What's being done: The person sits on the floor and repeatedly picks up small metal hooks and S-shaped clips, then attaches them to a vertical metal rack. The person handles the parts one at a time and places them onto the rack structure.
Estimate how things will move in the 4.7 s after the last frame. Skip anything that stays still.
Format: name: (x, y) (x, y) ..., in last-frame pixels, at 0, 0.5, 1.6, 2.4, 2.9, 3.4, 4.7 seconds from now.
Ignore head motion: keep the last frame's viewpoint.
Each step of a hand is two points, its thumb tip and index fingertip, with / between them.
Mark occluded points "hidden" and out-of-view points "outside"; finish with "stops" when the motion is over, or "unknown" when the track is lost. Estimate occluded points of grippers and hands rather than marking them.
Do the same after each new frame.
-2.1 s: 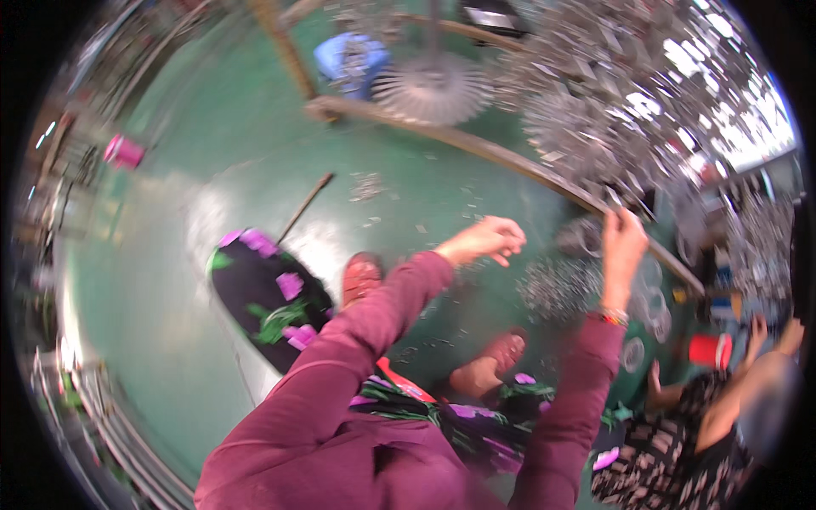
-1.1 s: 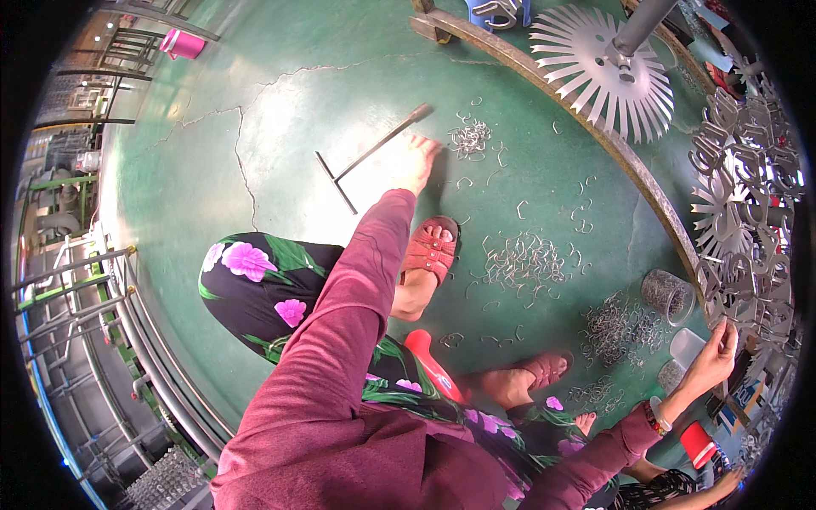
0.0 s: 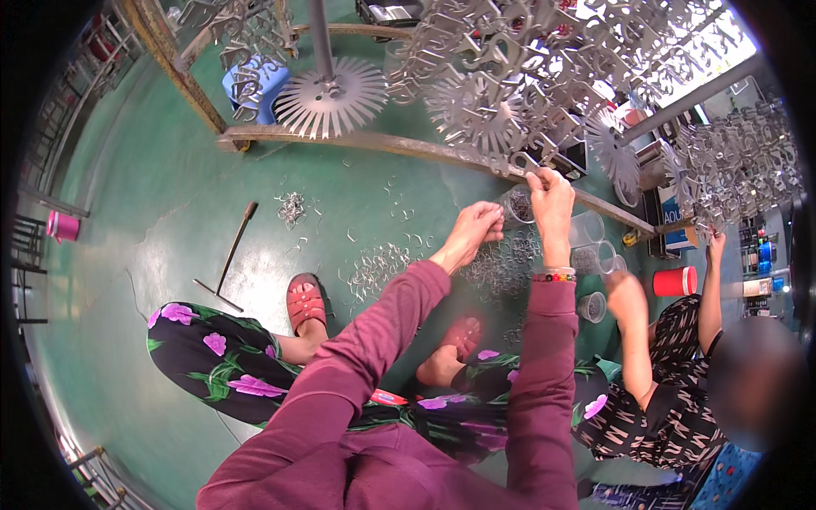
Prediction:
flat metal hook: (523, 163) (516, 172) (511, 171) (501, 158) (513, 165) (508, 167) (494, 172)
small S-shaped wire clip: (501, 209) (516, 184) (506, 189) hidden hidden hidden hidden
left hand: (497, 210)/(501, 212) (514, 185)/(515, 182) (492, 188)/(496, 186) (468, 137)/(477, 135) (483, 138)/(484, 139) (474, 138)/(481, 144) (479, 180)/(484, 186)
right hand: (530, 174)/(537, 177) (527, 183)/(534, 181) (517, 182)/(523, 183) (512, 152)/(513, 150) (512, 153)/(526, 157) (507, 155)/(524, 157) (502, 176)/(505, 175)

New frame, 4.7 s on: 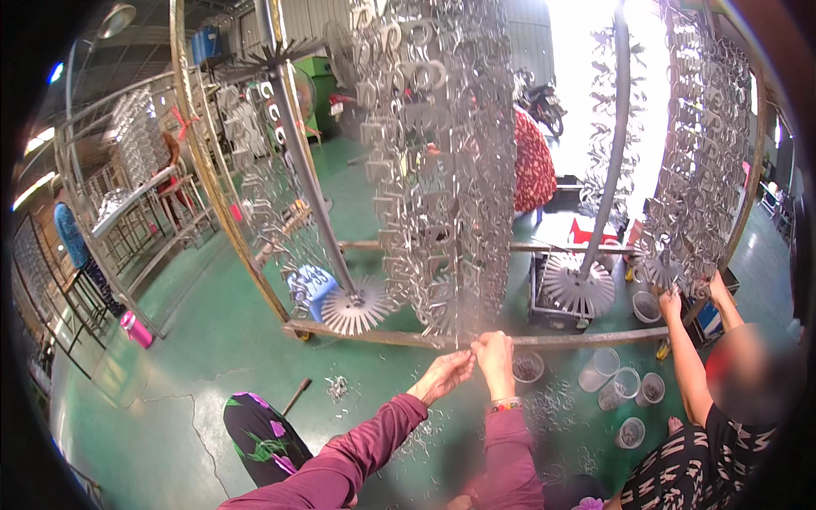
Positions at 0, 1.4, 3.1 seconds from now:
left hand: (466, 352)/(472, 356) (465, 197)/(456, 190) (444, 248)/(450, 249)
right hand: (475, 343)/(479, 342) (466, 352)/(472, 349) (477, 258)/(499, 273)

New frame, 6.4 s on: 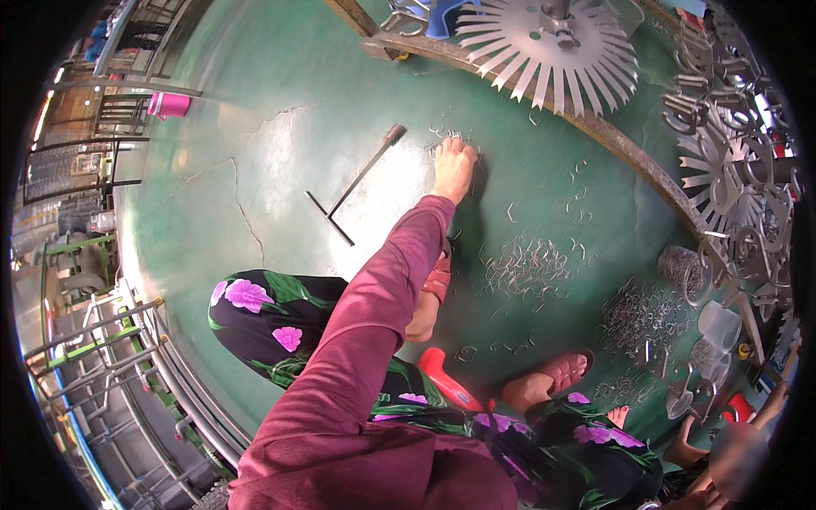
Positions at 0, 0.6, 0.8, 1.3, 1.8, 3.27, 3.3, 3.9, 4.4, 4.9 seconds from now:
flat metal hook: hidden (738, 430) (733, 395) (739, 417) hidden hidden hidden (721, 290) (719, 302) (716, 314)
small S-shaped wire clip: hidden (587, 204) (681, 281) (746, 402) hidden hidden hidden hidden hidden hidden
left hand: (472, 159)/(470, 154) (571, 204)/(579, 198) (667, 292)/(670, 280) (726, 415)/(738, 394) unknown

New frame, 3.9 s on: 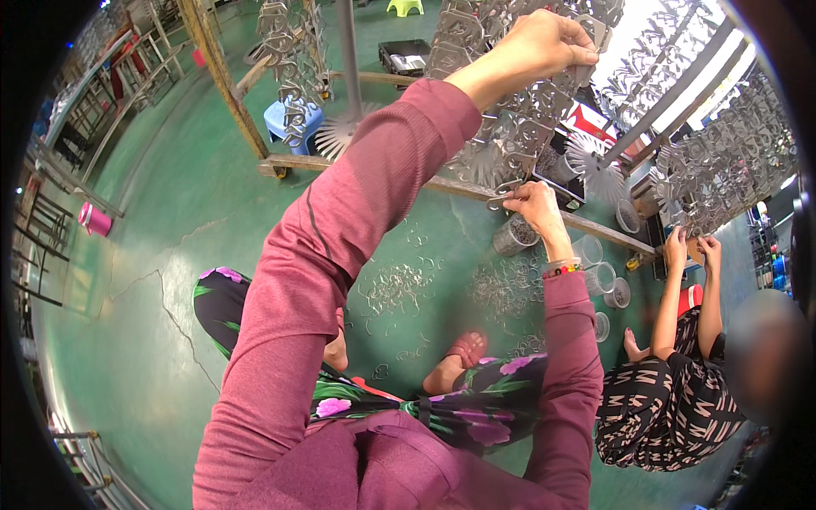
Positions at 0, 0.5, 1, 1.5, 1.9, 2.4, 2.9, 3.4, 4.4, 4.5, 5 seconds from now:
flat metal hook: (500, 200) (503, 206) (506, 212) (520, 200) (493, 184) (495, 187) (494, 190) (492, 188) hidden hidden hidden
left hand: (594, 62)/(586, 56) (556, 116)/(552, 99) (505, 228)/(511, 232) (483, 208)/(490, 207) (468, 179)/(473, 175) (472, 178)/(478, 178) (475, 180)/(477, 181) (462, 188)/(469, 187) (468, 183)/(473, 183) (469, 182)/(475, 182) (475, 186)/(481, 182)
right hand: (506, 207)/(511, 195) (513, 215)/(517, 211) (513, 221)/(516, 215) (522, 208)/(530, 214) (503, 181)/(507, 181) (501, 182)/(506, 182) (500, 181)/(501, 181) (493, 187)/(495, 189) (509, 194)/(511, 191) (504, 195)/(510, 193) (480, 187)/(490, 189)

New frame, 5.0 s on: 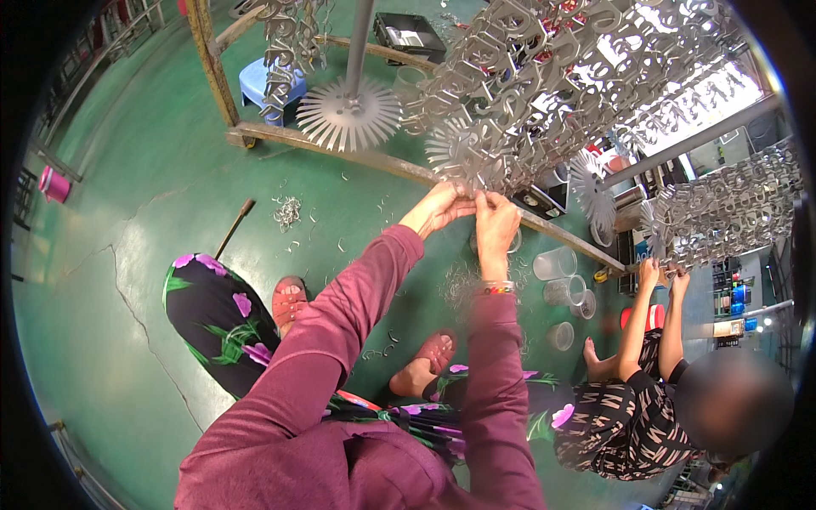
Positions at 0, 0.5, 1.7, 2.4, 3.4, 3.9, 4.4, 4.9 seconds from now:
flat metal hook: hidden hidden hidden hidden hidden (512, 176) (506, 259) (536, 285)
left hand: (471, 188)/(476, 185) (472, 189)/(474, 190) (477, 181)/(476, 181) (462, 196)/(463, 183) (501, 177)/(496, 167) (500, 190)/(496, 182) (499, 256)/(497, 256) (364, 337)/(359, 334)
right hand: (479, 192)/(487, 195) (485, 193)/(488, 201) (497, 191)/(497, 197) (486, 192)/(491, 196) (501, 203)/(511, 200) (526, 180)/(529, 180) (509, 262)/(514, 255) (538, 304)/(544, 295)

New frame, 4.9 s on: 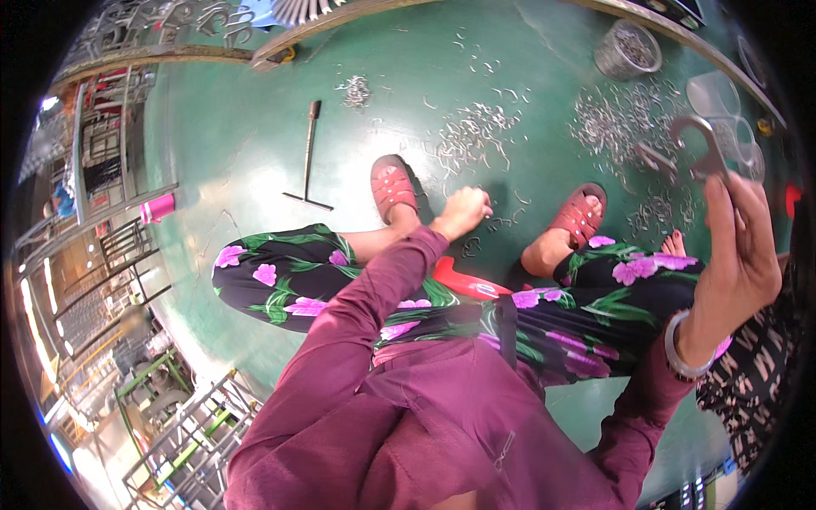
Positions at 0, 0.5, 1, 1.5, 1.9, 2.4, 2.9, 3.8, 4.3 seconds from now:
flat metal hook: (700, 144) (693, 135) (675, 105) (664, 100) (654, 91) (661, 110) (559, 53) (659, 10) hidden
left hand: (487, 208)/(482, 205) (480, 187)/(476, 184) (371, 134)/(368, 133) (376, 114)/(374, 114) (382, 120)/(380, 118) (347, 111)/(344, 110) (403, 30)/(410, 22) (572, 8)/outside unknown
right hand: (705, 184)/(716, 168) (706, 177)/(710, 160) (692, 150)/(694, 130) (680, 138)/(684, 124) (679, 119)/(678, 107) (680, 141)/(678, 127) (593, 67)/(599, 60) outside unknown

